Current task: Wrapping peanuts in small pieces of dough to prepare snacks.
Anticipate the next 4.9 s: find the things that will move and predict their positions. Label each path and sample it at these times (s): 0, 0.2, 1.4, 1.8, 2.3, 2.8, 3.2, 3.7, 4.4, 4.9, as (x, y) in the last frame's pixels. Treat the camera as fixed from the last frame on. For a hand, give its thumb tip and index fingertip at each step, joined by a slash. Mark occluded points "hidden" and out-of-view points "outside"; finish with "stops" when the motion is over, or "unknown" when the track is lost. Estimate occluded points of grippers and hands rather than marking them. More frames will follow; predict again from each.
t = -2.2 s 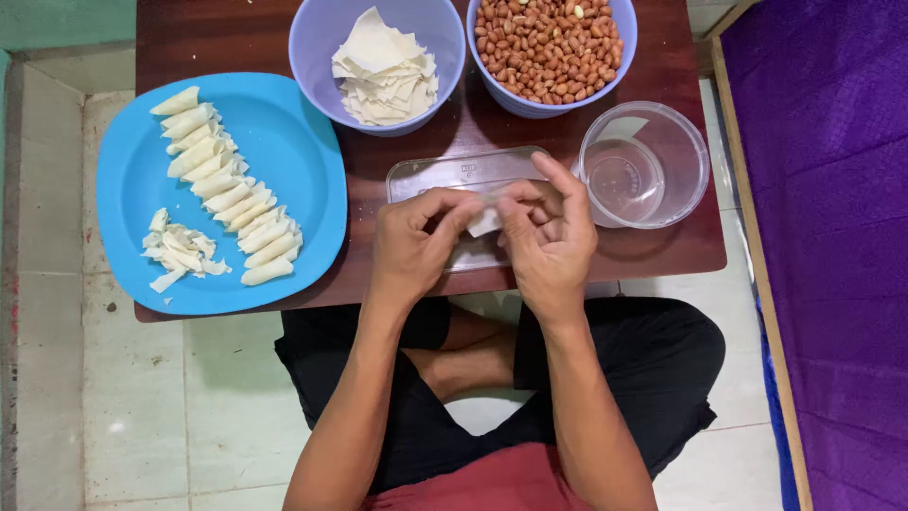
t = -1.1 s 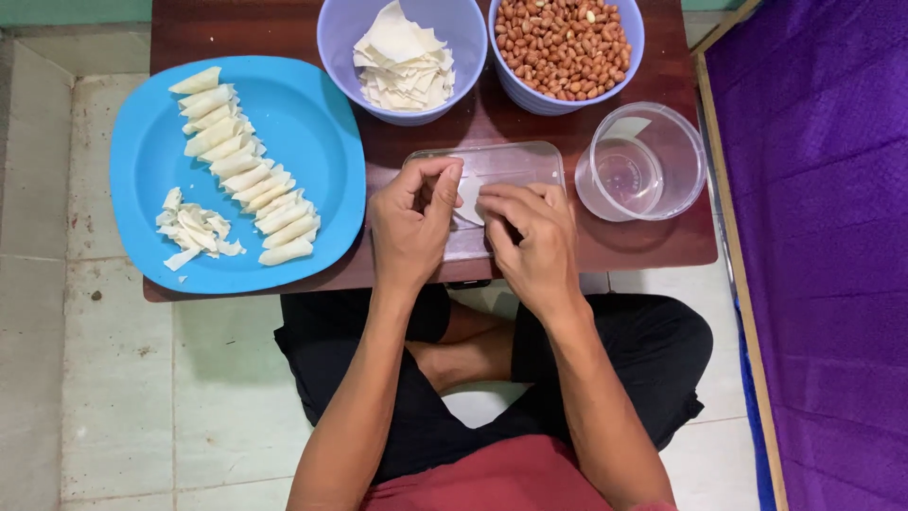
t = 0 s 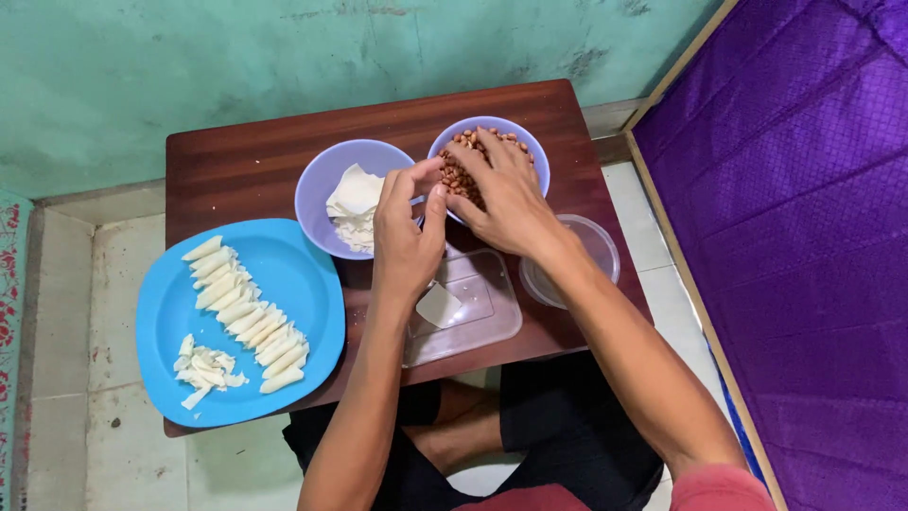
left hand: (436, 186)/(438, 160) (437, 179)/(439, 154) (446, 167)/(450, 154) (446, 168)/(453, 156) (445, 167)/(456, 158) (429, 165)/(447, 142) (491, 206)/(497, 177) (451, 155)/(476, 136) (428, 180)/(452, 143) (426, 177)/(449, 144)
right hand: (451, 200)/(452, 149) (458, 194)/(451, 179) (483, 196)/(467, 172) (479, 176)/(470, 144) (498, 190)/(486, 177) (489, 181)/(480, 165) (510, 184)/(490, 180) (499, 180)/(490, 159) (469, 179)/(469, 150) (470, 175)/(460, 155)

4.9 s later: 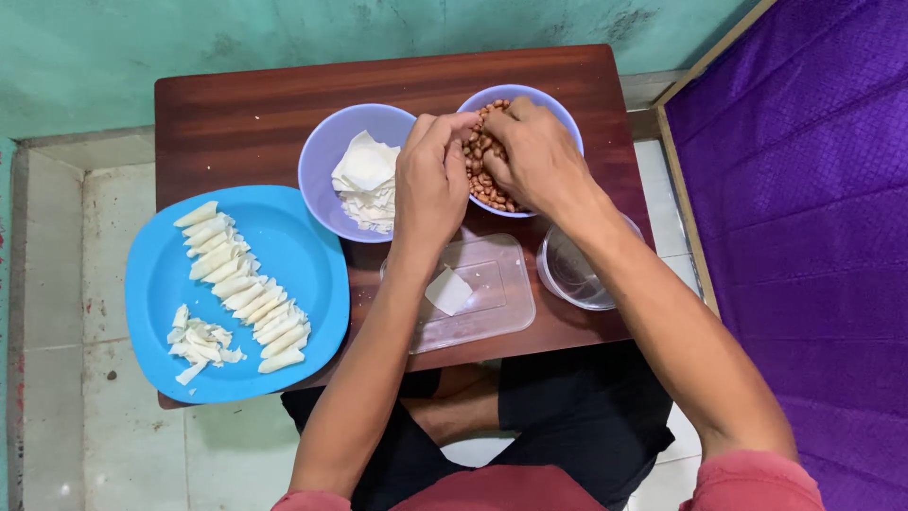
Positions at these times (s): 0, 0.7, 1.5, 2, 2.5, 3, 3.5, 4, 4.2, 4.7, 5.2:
reddish-brown peanut: hidden hidden hidden hidden hidden hidden hidden (519, 154) (522, 151) (514, 210) hidden
left hand: (447, 152)/(476, 116) (456, 141)/(480, 121) (461, 136)/(482, 123) (458, 138)/(481, 121) (461, 138)/(483, 127) (462, 138)/(482, 126) (465, 136)/(483, 126) (467, 136)/(483, 126) (471, 137)/(486, 126) (507, 218)/(522, 202) (455, 323)/(455, 312)
right hand: (494, 151)/(485, 126) (520, 141)/(494, 135) (501, 152)/(501, 131) (546, 136)/(501, 118) (535, 151)/(511, 135) (516, 184)/(504, 178) (531, 177)/(521, 166) (522, 162)/(523, 158) (528, 159)/(526, 153) (507, 233)/(503, 228) (468, 315)/(463, 309)

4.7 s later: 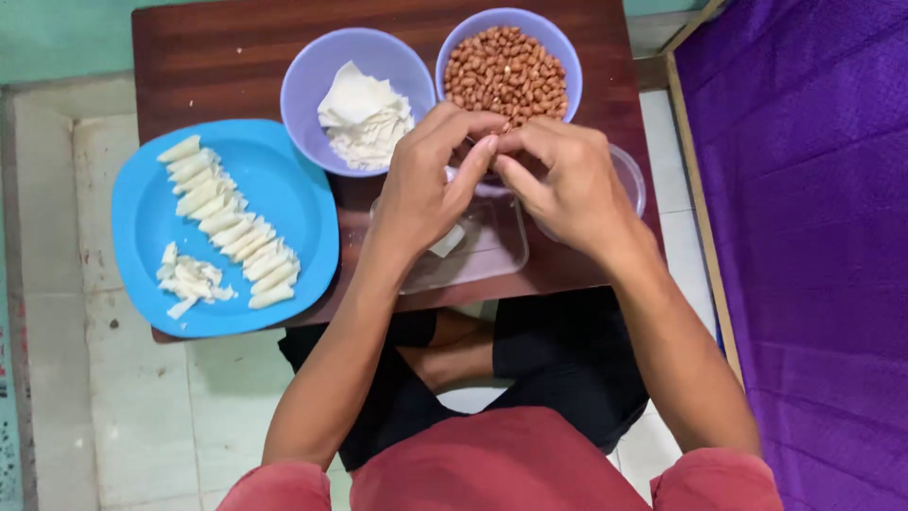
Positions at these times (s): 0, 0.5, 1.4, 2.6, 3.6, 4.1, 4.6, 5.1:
left hand: (493, 138)/(510, 121) (444, 261)/(444, 250) (443, 256)/(444, 251) (446, 255)/(445, 250) (439, 247)/(438, 244) (438, 242)/(438, 240) (437, 239)/(438, 237) (435, 237)/(436, 230)
right hand: (495, 160)/(491, 154) (457, 252)/(452, 246) (455, 260)/(449, 250) (453, 252)/(448, 247) (448, 248)/(443, 242) (446, 246)/(444, 241) stops

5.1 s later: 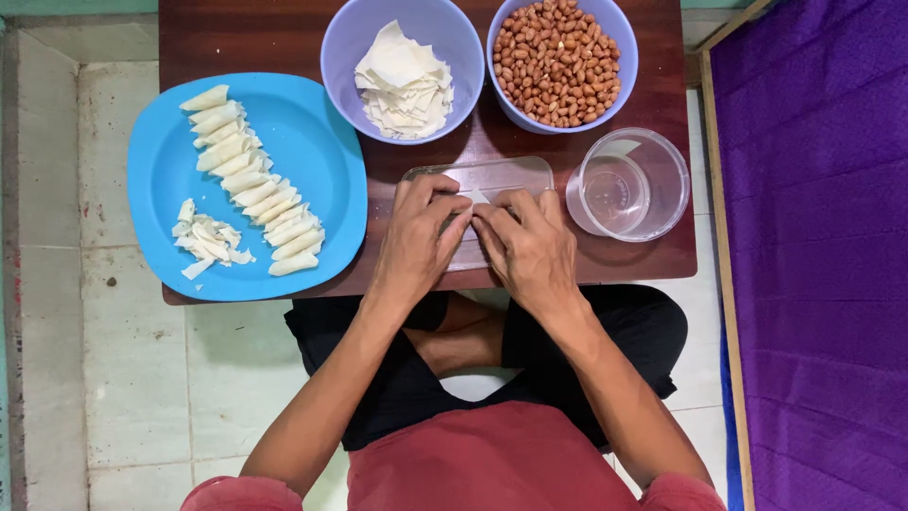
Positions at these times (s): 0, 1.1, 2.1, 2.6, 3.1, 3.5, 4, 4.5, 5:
square white dough wrapper: (472, 207) (502, 229) (491, 232) (492, 251) (490, 256) (489, 255) (486, 253) (492, 249) (433, 260)
left hand: (467, 215)/(469, 207) (498, 232)/(503, 221) (506, 241)/(481, 212) (510, 273)/(509, 238) (501, 267)/(506, 249) (505, 265)/(509, 251) (501, 258)/(502, 249) (504, 257)/(505, 237) (431, 263)/(436, 252)
right hand: (477, 217)/(478, 214) (505, 227)/(498, 230) (512, 245)/(485, 236) (503, 258)/(485, 267) (502, 259)/(487, 266) (502, 255)/(496, 246) (505, 251)/(500, 240) (500, 252)/(502, 232) (448, 257)/(442, 243)

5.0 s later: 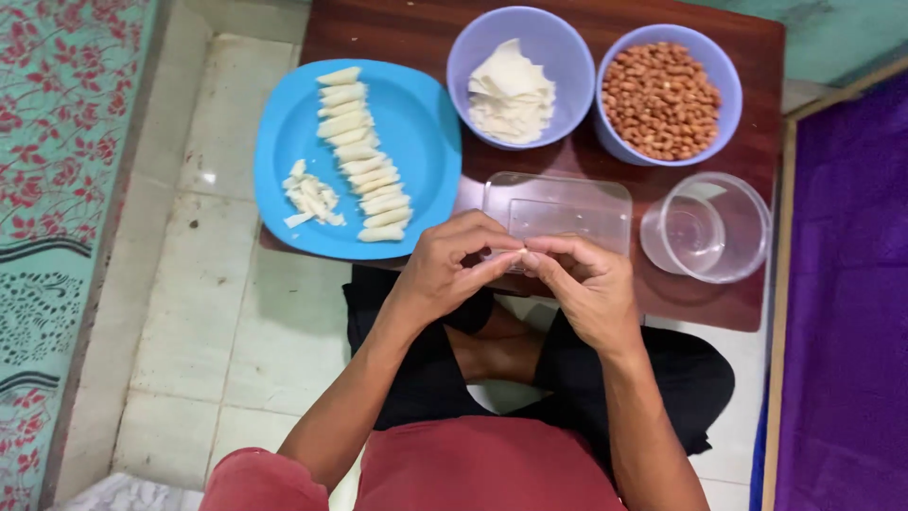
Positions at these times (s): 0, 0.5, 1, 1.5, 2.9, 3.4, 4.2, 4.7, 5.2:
square white dough wrapper: (516, 254) (515, 256) (499, 260) hidden (371, 184) hidden hidden hidden hidden
left hand: (518, 255)/(525, 246) (513, 260)/(519, 248) (498, 262)/(504, 250) (434, 244)/(438, 235) (360, 194)/(355, 191) (531, 245)/(540, 234) (508, 232)/(541, 218) (529, 162)/(548, 147) (517, 86)/(524, 85)
right hand: (528, 256)/(526, 242) (530, 257)/(530, 243) (512, 260)/(509, 248) (443, 237)/(441, 225) (405, 182)/(381, 184) (586, 242)/(562, 229) (595, 264)/(575, 254) (600, 211)/(583, 191) (592, 162)/(578, 134)

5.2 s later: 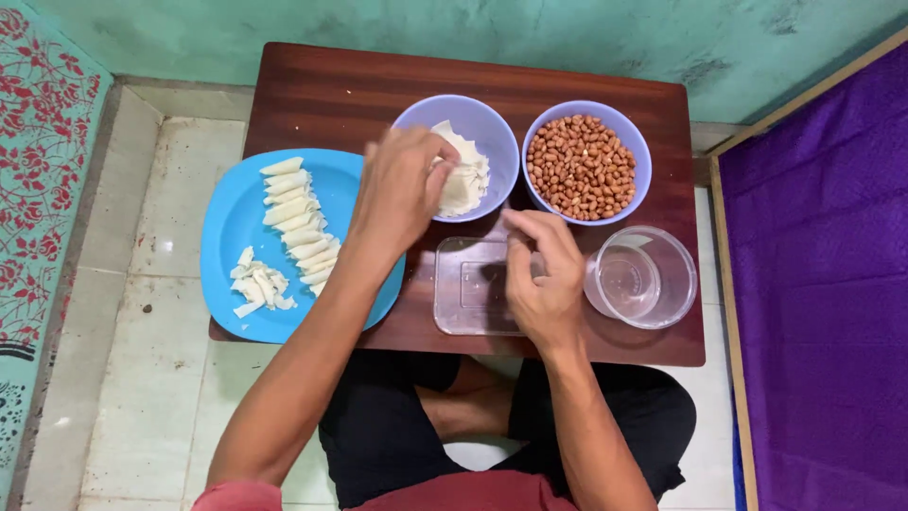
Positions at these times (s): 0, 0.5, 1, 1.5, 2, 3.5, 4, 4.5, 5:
left hand: (448, 167)/(455, 165) (517, 285)/(525, 279) (501, 279)/(518, 272) (518, 297)/(518, 283) (516, 297)/(517, 288) (520, 291)/(514, 295) (515, 292)/(520, 293) (511, 290)/(512, 278) (517, 293)/(522, 286)
right hand: (521, 234)/(503, 213) (522, 288)/(531, 283) (533, 292)/(526, 289) (528, 293)/(537, 276) (532, 289)/(524, 290) (532, 288)/(524, 293) (539, 287)/(529, 290) (525, 293)/(533, 279) (527, 292)/(529, 282)

